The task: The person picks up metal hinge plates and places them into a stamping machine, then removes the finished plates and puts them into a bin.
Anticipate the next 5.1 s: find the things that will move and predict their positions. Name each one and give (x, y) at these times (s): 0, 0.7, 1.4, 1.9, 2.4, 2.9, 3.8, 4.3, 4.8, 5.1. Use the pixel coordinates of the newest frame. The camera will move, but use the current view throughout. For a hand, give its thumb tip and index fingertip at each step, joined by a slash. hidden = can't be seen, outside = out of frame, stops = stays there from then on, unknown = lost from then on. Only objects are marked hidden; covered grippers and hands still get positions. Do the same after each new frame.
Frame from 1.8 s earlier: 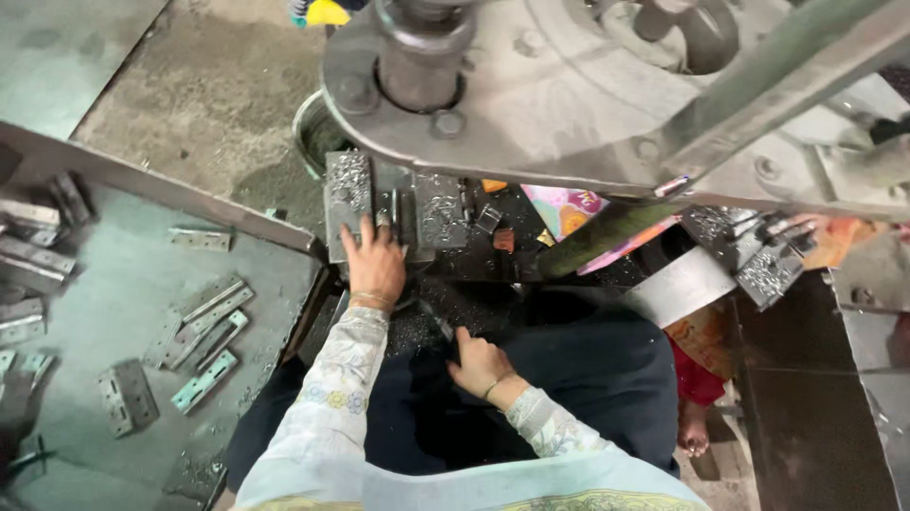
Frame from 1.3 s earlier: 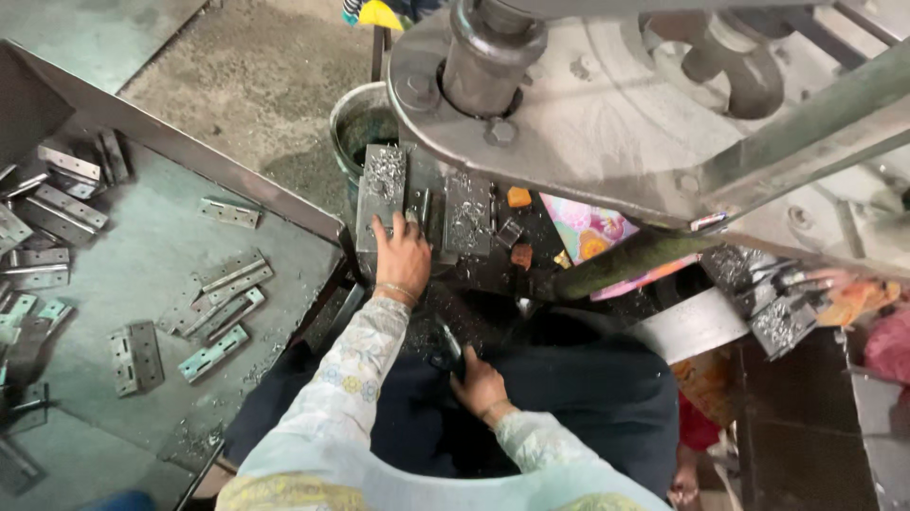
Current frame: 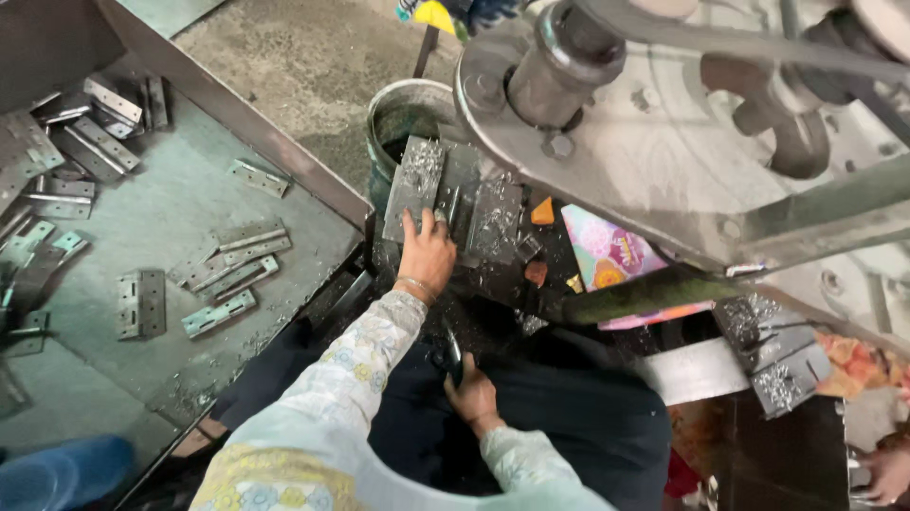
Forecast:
bent metal lever handle: (454, 349) (451, 348) (451, 347) (456, 338) (454, 340) (462, 328) (459, 331) (461, 334) (458, 332) (453, 332)
steel hinge plate: (454, 207) (450, 193) (454, 182) (449, 175) (443, 179) (445, 163) stops
steel hinge plate: (240, 278) (240, 278) (240, 278) (240, 278) (240, 278) (248, 269) (259, 246) (442, 226) (443, 226) (442, 215)
left hand: (444, 247)/(439, 240) (442, 230)/(439, 222) (444, 221)/(440, 217) (448, 222)/(438, 214) (442, 219)/(437, 206) (264, 276)/(248, 254) (268, 240)/(258, 206) (445, 288)/(464, 259) (438, 264)/(431, 240) (437, 254)/(431, 241)
right hand: (445, 373)/(461, 354) (444, 374)/(461, 352) (443, 375)/(461, 352) (452, 373)/(469, 347) (446, 369)/(468, 343) (460, 361)/(473, 340) (455, 366)/(470, 342) stops

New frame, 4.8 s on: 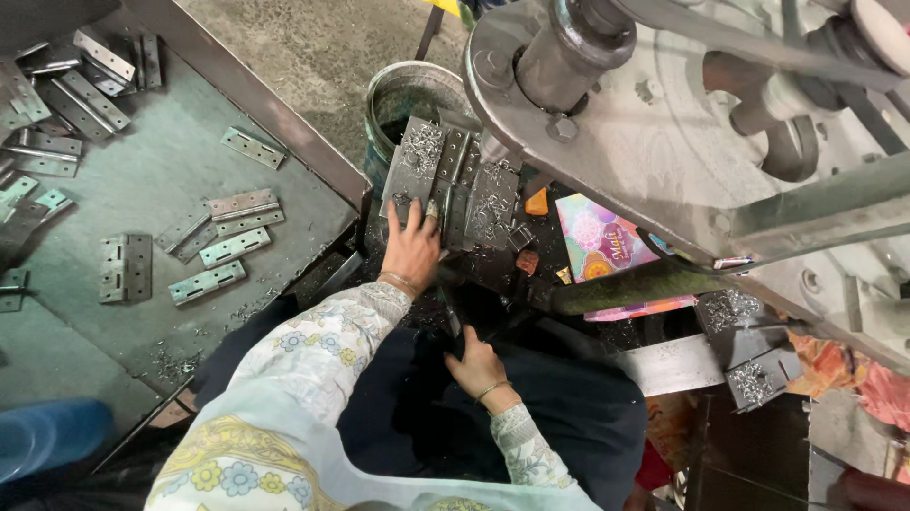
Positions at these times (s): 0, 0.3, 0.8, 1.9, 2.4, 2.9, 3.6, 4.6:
bent metal lever handle: (454, 321) (449, 321) (443, 333) (445, 325) (440, 331) (442, 327) (439, 335) (442, 335)
steel hinge plate: (448, 213) (447, 201) (447, 194) (448, 192) (445, 180) (448, 177) (453, 180) (461, 172)
left hand: (439, 251)/(433, 227) (439, 242)/(433, 228) (446, 228)/(438, 215) (441, 230)/(436, 221) (438, 218)/(434, 210) (443, 224)/(438, 216) (445, 224)/(438, 219) (446, 213)/(441, 205)
right hand: (447, 355)/(467, 326) (446, 361)/(465, 329) (436, 366)/(458, 337) stops

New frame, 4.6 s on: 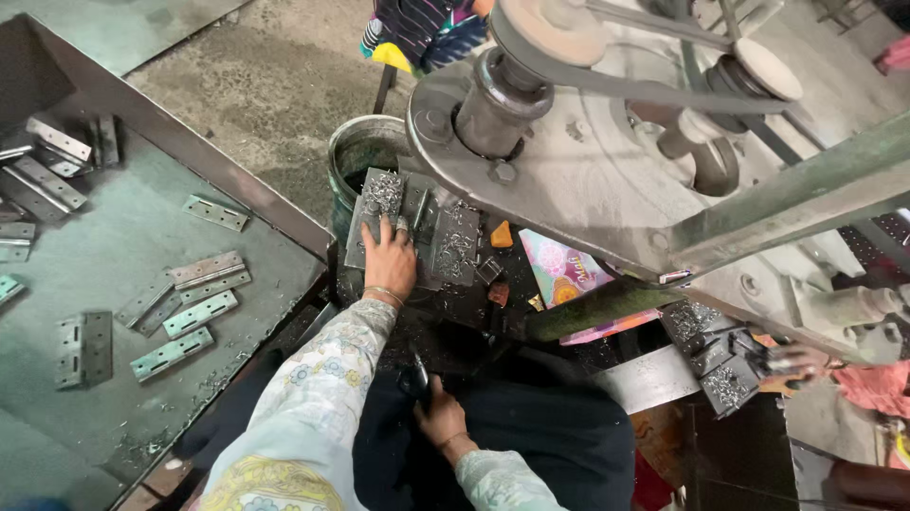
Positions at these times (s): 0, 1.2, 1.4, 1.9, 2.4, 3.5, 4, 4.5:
bent metal lever handle: (421, 372) (429, 355) (434, 353) (436, 359) (435, 351) (430, 355) (420, 371) (427, 360)
steel hinge plate: (418, 213) (419, 224) (420, 252) (419, 268) (441, 284) (416, 252) (412, 238) (414, 223)
left hand: (411, 252)/(405, 245) (414, 258)/(404, 250) (412, 294)/(400, 284) (398, 305)/(400, 289) (408, 278)/(407, 264) (413, 285)/(408, 269) (414, 273)/(403, 264) (410, 258)/(406, 250)
right hand: (418, 404)/(437, 373) (428, 391)/(442, 363) (434, 389)/(447, 360) (436, 394)/(447, 369) (448, 325)/(463, 299) (430, 391)/(438, 354) (418, 404)/(434, 370) (426, 398)/(440, 369)

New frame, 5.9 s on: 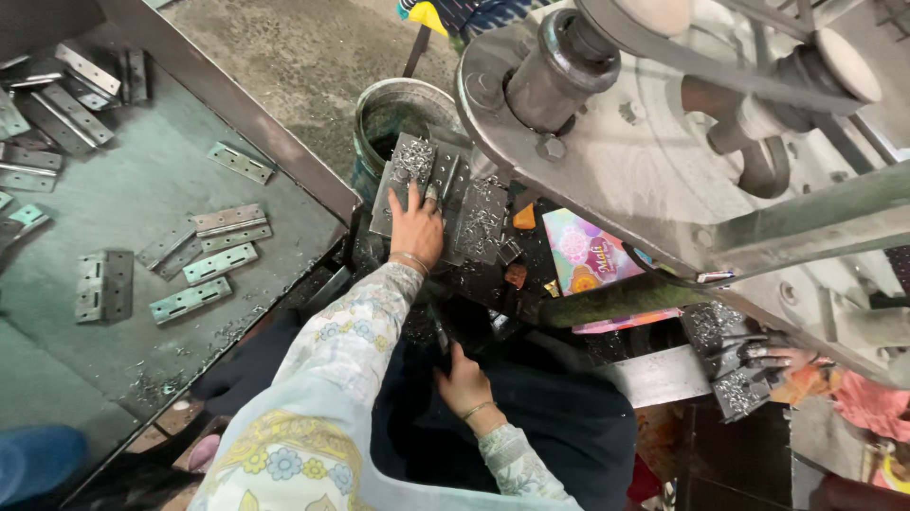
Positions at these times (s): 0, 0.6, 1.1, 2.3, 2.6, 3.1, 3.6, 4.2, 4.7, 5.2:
steel hinge plate: (191, 299) (191, 299) (247, 235) (237, 259) (374, 195) (435, 235) (439, 233) (434, 222) (433, 214) (434, 212)
left hand: (443, 221)/(434, 213) (443, 221)/(435, 205) (257, 243)/(251, 224) (231, 279)/(219, 251) (371, 215)/(366, 189) (441, 279)/(428, 252) (444, 269)/(435, 248) (440, 244)/(431, 241) (428, 246)/(426, 243) (418, 246)/(418, 235)

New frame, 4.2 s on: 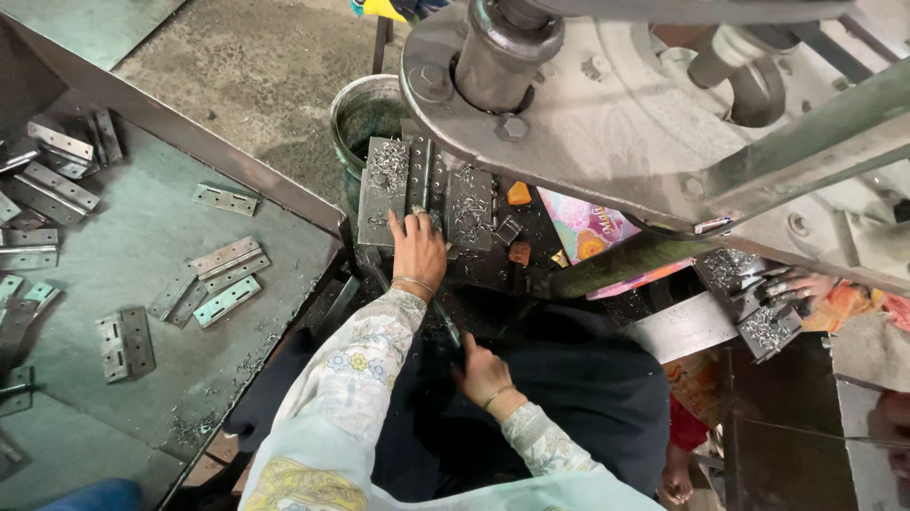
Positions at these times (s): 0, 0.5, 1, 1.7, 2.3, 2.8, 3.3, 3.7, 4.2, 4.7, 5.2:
steel hinge plate: (428, 219) (425, 210) (426, 209) (430, 204) (427, 195) (420, 184) (426, 186) (428, 187) (425, 169) (426, 177) (422, 242)
left hand: (437, 241)/(428, 239) (426, 244)/(424, 241) (416, 246)/(415, 234) (422, 234)/(418, 234) (422, 229)/(419, 224) (424, 218)/(416, 212) (428, 227)/(416, 218) (428, 229)/(416, 216) (426, 216)/(416, 203) (422, 220)/(415, 209) (414, 290)/(410, 275)

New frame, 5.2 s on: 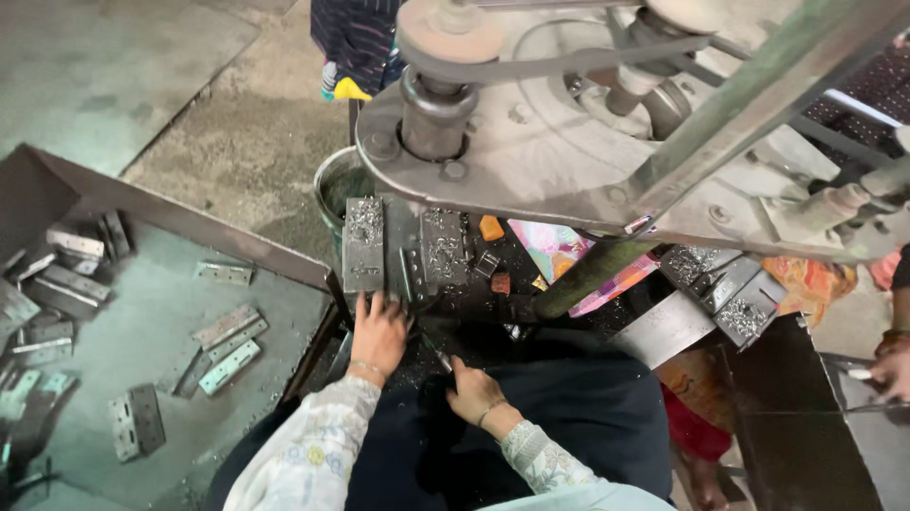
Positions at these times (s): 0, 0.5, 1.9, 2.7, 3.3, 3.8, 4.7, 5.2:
steel hinge plate: (408, 275) (415, 283) (415, 259) (416, 255) (412, 249) (410, 236) (413, 234) (412, 224)
left hand: (407, 321)/(402, 308) (398, 311)/(398, 296) (418, 290)/(408, 283) (417, 288)/(409, 283) (417, 282)/(407, 274) (408, 269)/(405, 265) (409, 271)/(406, 267) (413, 258)/(405, 254)
right hand: (452, 390)/(455, 359) (450, 400)/(456, 370) (448, 363)/(447, 326) (459, 388)/(464, 350) (452, 402)/(460, 366) stops

